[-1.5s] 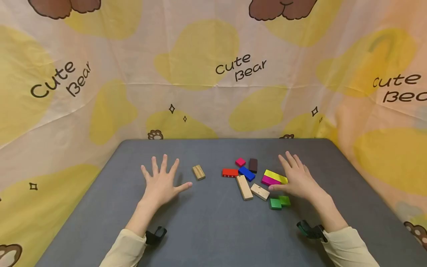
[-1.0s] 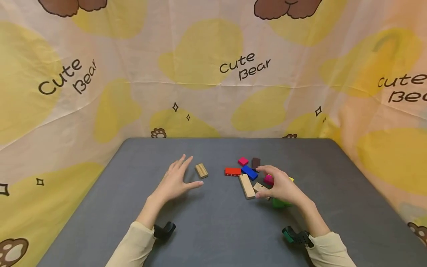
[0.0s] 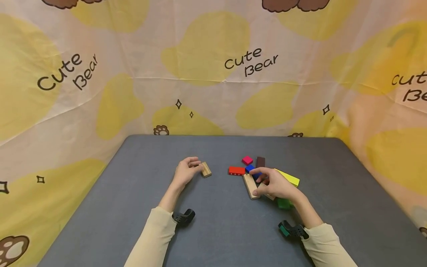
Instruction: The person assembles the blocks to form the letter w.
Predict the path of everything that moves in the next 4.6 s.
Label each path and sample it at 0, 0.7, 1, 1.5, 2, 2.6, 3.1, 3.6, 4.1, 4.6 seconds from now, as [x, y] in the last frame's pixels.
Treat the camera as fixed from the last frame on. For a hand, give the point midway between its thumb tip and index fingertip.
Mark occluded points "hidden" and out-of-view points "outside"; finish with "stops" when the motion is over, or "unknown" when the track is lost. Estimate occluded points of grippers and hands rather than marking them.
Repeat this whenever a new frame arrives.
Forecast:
long plain wooden block: [251, 185] [250, 186] [250, 187] [243, 188] [230, 189] [218, 188] [213, 188] stops
right hand: [249, 184] [247, 185] [247, 186] [239, 188] [226, 189] [214, 187] [210, 187] stops

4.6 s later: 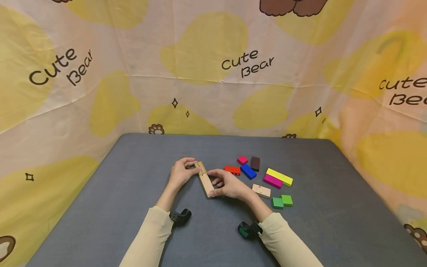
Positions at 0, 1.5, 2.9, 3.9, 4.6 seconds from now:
right hand: [205, 184] [205, 184] [206, 184] [208, 183] [221, 175]

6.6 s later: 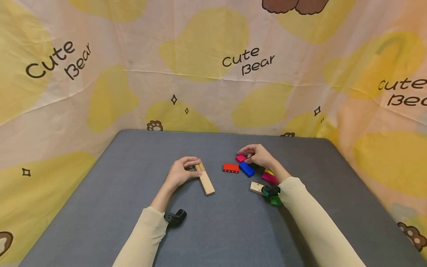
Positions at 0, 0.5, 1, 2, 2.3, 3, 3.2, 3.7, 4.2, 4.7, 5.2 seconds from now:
small pink square block: [241, 158] [241, 158] [242, 158] [236, 163] [230, 176] [221, 198] stops
right hand: [240, 158] [240, 159] [242, 158] [234, 164] [229, 175] [220, 197] stops

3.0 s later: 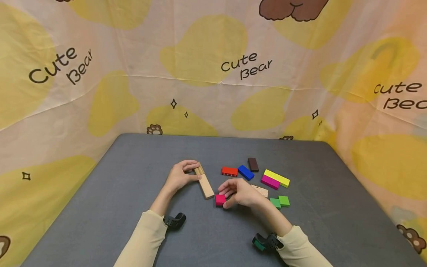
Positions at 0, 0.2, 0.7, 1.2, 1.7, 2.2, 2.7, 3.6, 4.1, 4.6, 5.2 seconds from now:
right hand: [219, 199] [218, 200] [218, 200] [219, 200] [216, 200] [216, 199] [216, 197] [227, 164] [229, 168] [230, 171] [227, 174]

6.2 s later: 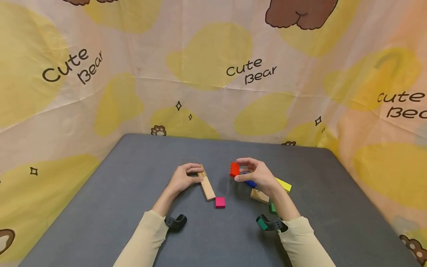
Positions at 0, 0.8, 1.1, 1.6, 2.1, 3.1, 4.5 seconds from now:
red rectangular block: [235, 170] [233, 190] [231, 191] [232, 191] [231, 191] [229, 191] [228, 191]
right hand: [232, 171] [231, 190] [230, 192] [230, 192] [231, 191] [229, 192] [228, 191]

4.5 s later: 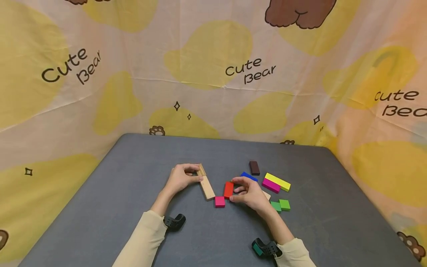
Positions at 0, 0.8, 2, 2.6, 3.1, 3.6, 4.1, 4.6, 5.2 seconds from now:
blue rectangular block: [249, 177] [249, 177] [251, 182] [251, 184] [250, 183] [249, 181] [242, 173] [237, 177] [237, 179]
right hand: [229, 190] [255, 175] [250, 181] [250, 183] [250, 182] [248, 176] [240, 172] [235, 176] [236, 177]

